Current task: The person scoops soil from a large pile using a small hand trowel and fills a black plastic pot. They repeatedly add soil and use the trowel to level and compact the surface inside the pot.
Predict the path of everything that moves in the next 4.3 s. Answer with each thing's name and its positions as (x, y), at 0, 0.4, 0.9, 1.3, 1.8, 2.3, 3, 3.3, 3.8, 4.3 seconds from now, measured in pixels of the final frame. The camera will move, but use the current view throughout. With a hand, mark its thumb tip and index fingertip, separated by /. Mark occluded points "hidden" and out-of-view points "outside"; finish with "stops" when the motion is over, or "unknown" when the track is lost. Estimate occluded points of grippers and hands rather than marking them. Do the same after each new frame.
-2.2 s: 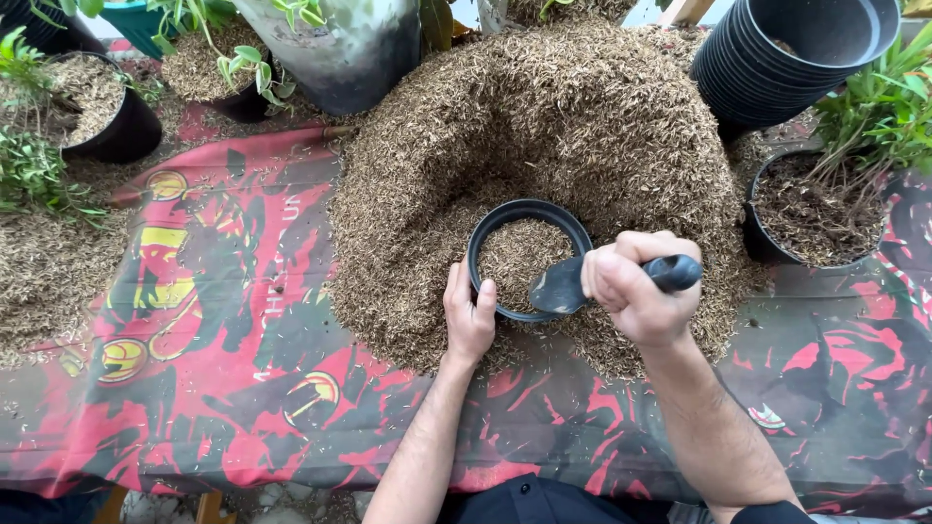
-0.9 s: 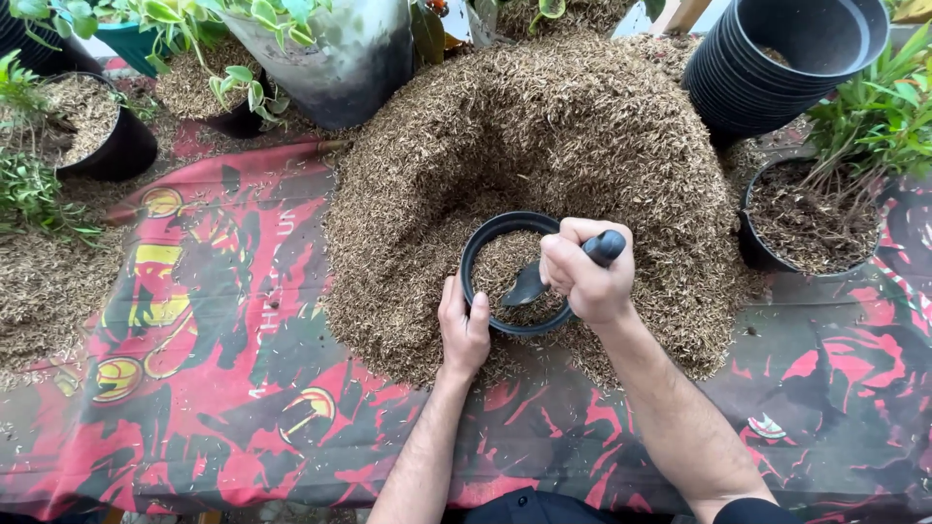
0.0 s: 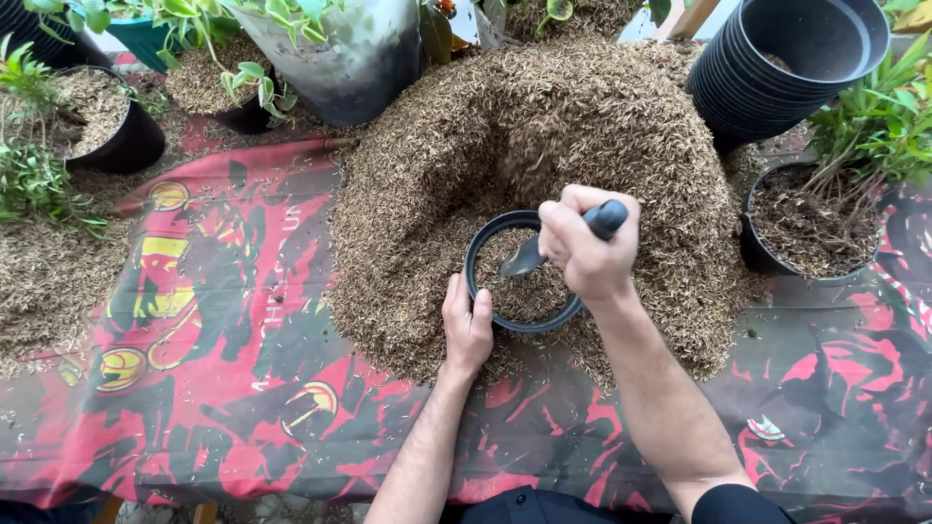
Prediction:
small black hand trowel: (553, 243) (536, 232) (575, 227) (562, 233) (570, 244) (605, 254) (603, 278) (582, 276) (545, 281) (559, 252)
right hand: (542, 207)/(572, 251) (516, 202)/(544, 236) (558, 193)/(592, 235) (544, 200)/(572, 236) (551, 218)/(581, 256) (589, 226)/(622, 271) (586, 256)/(621, 301) (562, 252)/(594, 289) (523, 258)/(557, 296) (545, 222)/(578, 265)

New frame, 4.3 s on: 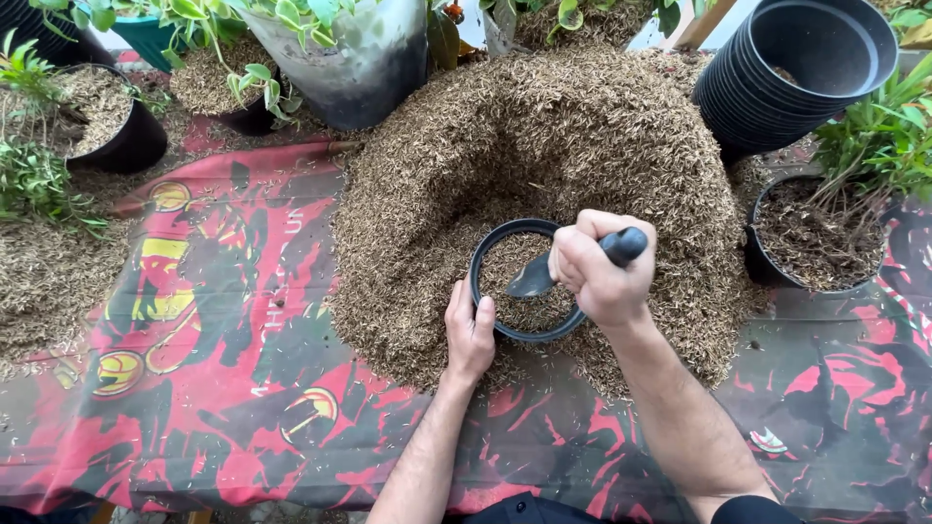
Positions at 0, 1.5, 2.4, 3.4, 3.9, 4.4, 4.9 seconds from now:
small black hand trowel: (568, 263) (560, 227) (518, 282) (411, 295) (422, 308) (438, 285) (436, 283)
black plastic pot: (532, 279) (530, 282) (561, 282) (538, 282) stops
left hand: (484, 298)/(480, 266) (486, 300)/(482, 269) (502, 270)/(529, 294) (395, 339)/(389, 340) (408, 333)/(393, 352) (438, 300)/(423, 313) (431, 304)/(423, 307)
right hand: (554, 232)/(587, 277) (552, 193)/(576, 231) (487, 357)/(507, 324) (573, 272)/(575, 252) (568, 274)/(586, 228) (570, 274)/(576, 230) (570, 275)/(576, 233)

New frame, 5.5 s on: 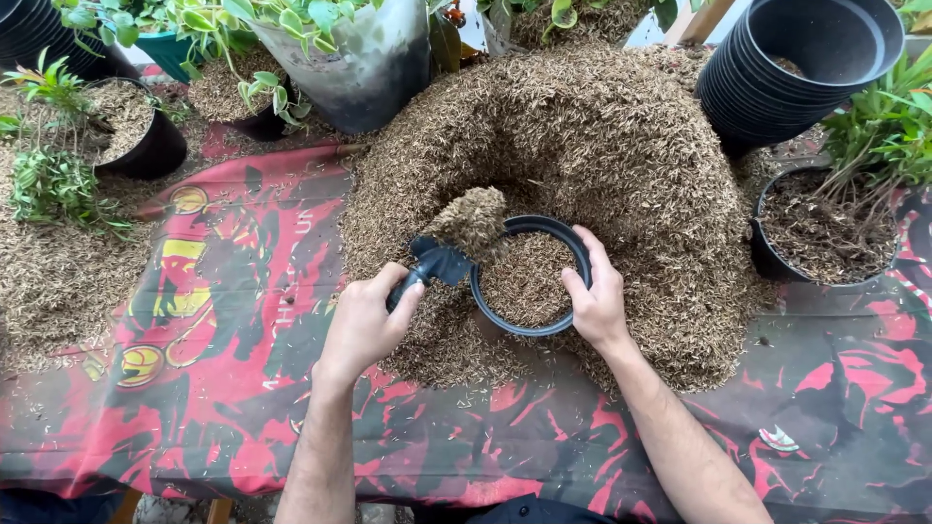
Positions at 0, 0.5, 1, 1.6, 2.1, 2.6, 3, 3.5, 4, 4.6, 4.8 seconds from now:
small black hand trowel: (431, 268) (414, 292) (447, 269) (432, 280) (455, 260) (424, 297) (451, 265) (435, 268) (413, 281) (449, 265) (448, 266)
left hand: (418, 289)/(414, 285) (395, 325)/(383, 339) (445, 282)/(433, 291) (419, 298)/(411, 308) (431, 298)/(421, 296) (411, 319)/(401, 328) (442, 275)/(435, 284) (418, 290)/(413, 295) (395, 309)/(383, 324) (443, 278)/(432, 286) (444, 280)/(437, 290)
right hand: (565, 272)/(572, 229) (574, 274)/(572, 228) (581, 266)/(571, 223) (584, 259)/(574, 224) (587, 293)/(601, 252) (585, 265)/(579, 229) (582, 286)/(592, 250) (584, 263)/(573, 232) (585, 264)/(577, 233) (580, 278)/(579, 232) (580, 263)/(580, 223)

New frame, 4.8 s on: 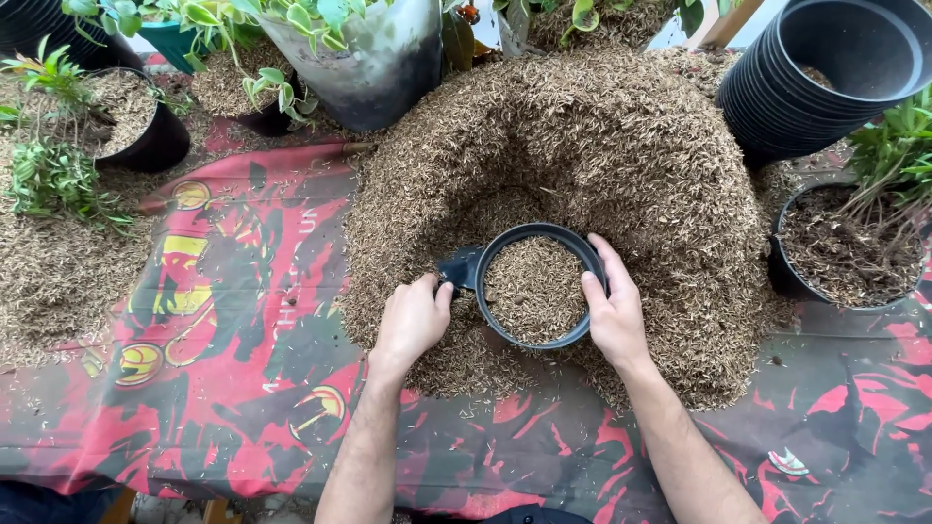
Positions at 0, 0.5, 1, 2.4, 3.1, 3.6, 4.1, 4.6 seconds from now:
small black hand trowel: (454, 274) (444, 265) (421, 306) (437, 268) (435, 313) (459, 272) (434, 274) (430, 280)
left hand: (451, 288)/(443, 297) (424, 293)/(420, 298) (398, 331)/(382, 349) (420, 295)/(412, 299) (419, 339)/(405, 347) (459, 286)/(448, 299) (418, 303)/(409, 310) (412, 324)/(396, 334)
right hand: (592, 276)/(593, 234) (589, 292)/(592, 257) (592, 288)/(595, 255) (596, 287)/(591, 256) (589, 290)/(590, 264) (594, 295)/(597, 261) (594, 280)/(581, 253) (595, 295)/(595, 265)

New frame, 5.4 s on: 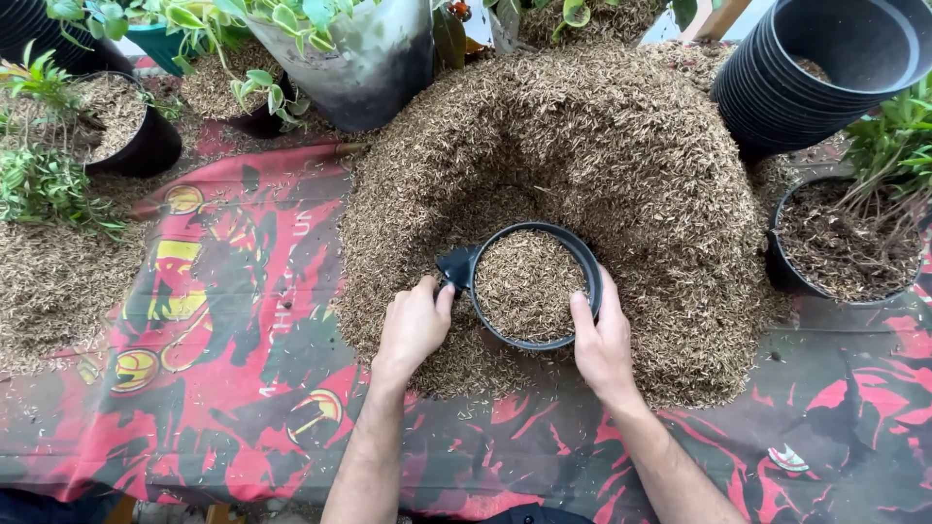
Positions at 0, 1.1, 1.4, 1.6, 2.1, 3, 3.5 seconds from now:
small black hand trowel: (453, 272) (423, 313) (443, 285) (453, 266) (446, 268) (417, 314) (457, 254)
left hand: (451, 290)/(443, 300) (401, 344)/(385, 357) (431, 305)/(417, 317) (449, 280)/(438, 290) (431, 287)/(428, 298) (395, 347)/(379, 364) (454, 266)/(451, 279)
right hand: (580, 293)/(588, 257) (594, 283)/(590, 256) (593, 289)/(589, 262) (575, 314)/(593, 277) (592, 275)/(577, 250) stops

